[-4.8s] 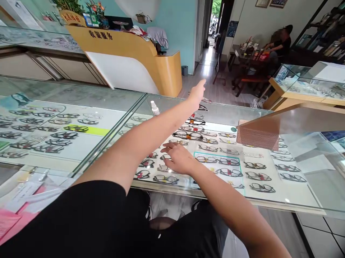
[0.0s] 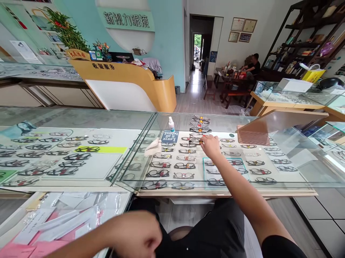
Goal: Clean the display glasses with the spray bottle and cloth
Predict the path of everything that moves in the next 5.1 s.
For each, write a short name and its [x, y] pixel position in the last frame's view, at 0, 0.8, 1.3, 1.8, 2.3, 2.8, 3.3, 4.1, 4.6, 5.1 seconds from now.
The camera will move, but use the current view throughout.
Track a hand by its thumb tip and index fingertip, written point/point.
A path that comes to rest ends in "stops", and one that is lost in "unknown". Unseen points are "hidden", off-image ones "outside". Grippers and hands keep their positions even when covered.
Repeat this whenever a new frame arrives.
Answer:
dark-rimmed eyeglasses: [196, 141] [185, 127] [188, 131] [194, 128] [197, 129] [190, 129] [204, 121] [201, 121] [189, 128] [183, 133]
small white spray bottle: [171, 125] [171, 125] [171, 125] [171, 125] [171, 125] [171, 125] [171, 125] [171, 122] [165, 124] [173, 130]
right hand: [202, 143]/[200, 142] [190, 128]/[188, 127] [190, 128]/[190, 131] [193, 127]/[195, 129] [196, 128]/[198, 131] [192, 128]/[195, 133] [205, 120]/[205, 122] [202, 121]/[202, 122] [190, 126]/[194, 130] [183, 132]/[186, 135]

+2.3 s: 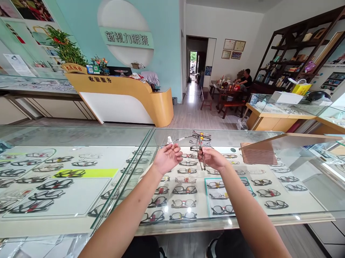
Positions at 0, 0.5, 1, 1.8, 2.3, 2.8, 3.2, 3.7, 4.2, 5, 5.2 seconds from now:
dark-rimmed eyeglasses: [201, 152] [194, 152] [209, 142] [207, 143] [194, 153] [187, 159] [191, 154] [195, 151] [199, 148] stops
small white spray bottle: [170, 142] [170, 142] [170, 142] [172, 144] [167, 152] [177, 158] [179, 157] [177, 157] [157, 149] stops
left hand: [175, 145]/[176, 147] [189, 151]/[187, 153] [184, 148]/[184, 150] [178, 147]/[176, 144] [164, 138]/[170, 158] [180, 146]/[180, 160] [182, 147]/[183, 161] [183, 148]/[182, 158] [166, 152]/[166, 146] [162, 162]/[152, 160] [158, 171]/[154, 164]
right hand: [201, 151]/[203, 154] [196, 152]/[199, 156] [210, 141]/[209, 142] [209, 145]/[208, 144] [195, 152]/[199, 154] [188, 159]/[190, 160] [191, 155]/[194, 157] [197, 150]/[199, 153] stops

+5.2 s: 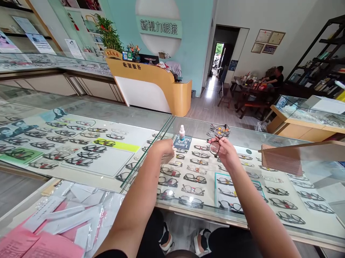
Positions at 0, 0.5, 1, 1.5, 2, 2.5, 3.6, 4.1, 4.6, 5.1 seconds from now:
dark-rimmed eyeglasses: [217, 140] [217, 140] [217, 141] [208, 145] [205, 147] [205, 148] [205, 147] [205, 148] stops
beige cleaning cloth: [168, 156] [189, 157] [199, 141] [200, 133] [202, 139] [203, 139] [202, 140] [202, 141] stops
left hand: [174, 154]/[171, 147] [192, 155]/[194, 150] [197, 136]/[193, 136] [198, 132]/[194, 133] [205, 138]/[199, 136] [208, 139]/[207, 143] [208, 144]/[209, 139] [209, 143]/[206, 141] [208, 141]/[203, 142] [206, 137]/[201, 143]
right hand: [219, 139]/[220, 143] [220, 139]/[222, 143] [219, 140]/[220, 143] [210, 144]/[212, 147] [207, 146]/[207, 150] [207, 147]/[206, 150] [207, 146]/[204, 149] [206, 147]/[202, 150] [205, 148]/[203, 152] [203, 149]/[203, 154]

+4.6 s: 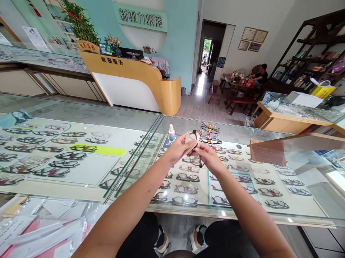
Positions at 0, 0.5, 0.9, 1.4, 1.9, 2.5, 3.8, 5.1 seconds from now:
dark-rimmed eyeglasses: [195, 148] [194, 150] [197, 148] [195, 148] [196, 148] [193, 151] [204, 140] [204, 138]
beige cleaning cloth: [191, 142] [190, 143] [192, 139] [191, 140] [191, 141] [189, 142] [198, 150] [198, 148]
left hand: [198, 141]/[193, 142] [196, 136]/[191, 143] [196, 140]/[196, 139] [194, 138]/[194, 141] [195, 137]/[192, 143] [194, 135]/[192, 142] [202, 142]/[198, 152] [205, 151]/[204, 146]
right hand: [195, 148]/[194, 152] [193, 149]/[194, 154] [198, 147]/[198, 151] [196, 147]/[197, 152] [195, 148]/[197, 153] [193, 149]/[194, 155] [206, 140]/[205, 143] [206, 139]/[206, 141]

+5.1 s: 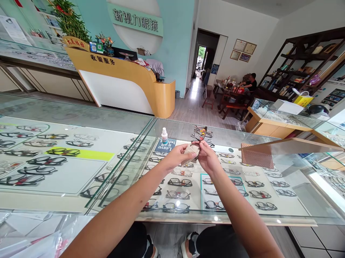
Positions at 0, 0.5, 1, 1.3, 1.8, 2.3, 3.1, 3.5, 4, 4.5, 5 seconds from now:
left hand: [199, 155]/[197, 150] [197, 151]/[194, 152] [198, 150]/[191, 157] [198, 152]/[195, 155] [199, 157]/[197, 155] [201, 155]/[196, 154] [197, 147]/[192, 156] [201, 155]/[197, 156] [196, 148]/[196, 156] [193, 142]/[191, 151] [193, 143]/[193, 149]
right hand: [199, 143]/[199, 145] [201, 142]/[200, 144] [201, 142]/[201, 144] [201, 142]/[201, 144] [198, 144]/[199, 146] [196, 145]/[197, 147] [197, 145]/[199, 149] [199, 144]/[201, 149] [199, 145]/[199, 149] [189, 153]/[193, 148] [188, 154]/[193, 145]

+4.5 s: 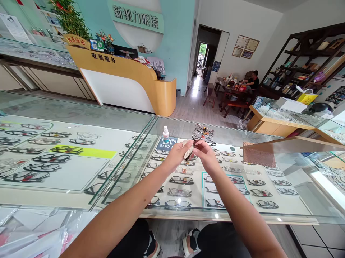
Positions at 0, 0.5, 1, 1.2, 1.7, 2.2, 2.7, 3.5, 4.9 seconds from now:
dark-rimmed eyeglasses: [194, 143] [196, 141] [198, 141] [197, 141] [198, 141] [199, 142] [200, 144] [211, 139] [198, 141]
left hand: [195, 140]/[193, 150] [194, 142]/[195, 147] [198, 146]/[198, 146] [197, 144]/[197, 145] [200, 153]/[197, 149] [198, 151]/[199, 150] [197, 145]/[199, 153] [197, 144]/[193, 149] [192, 143]/[185, 132]
right hand: [191, 151]/[195, 147] [190, 152]/[194, 144] [195, 146]/[198, 145] [197, 144]/[197, 145] [199, 142]/[199, 146] [200, 143]/[200, 146] [201, 144]/[201, 146] [214, 136]/[211, 139] [214, 135]/[202, 147]

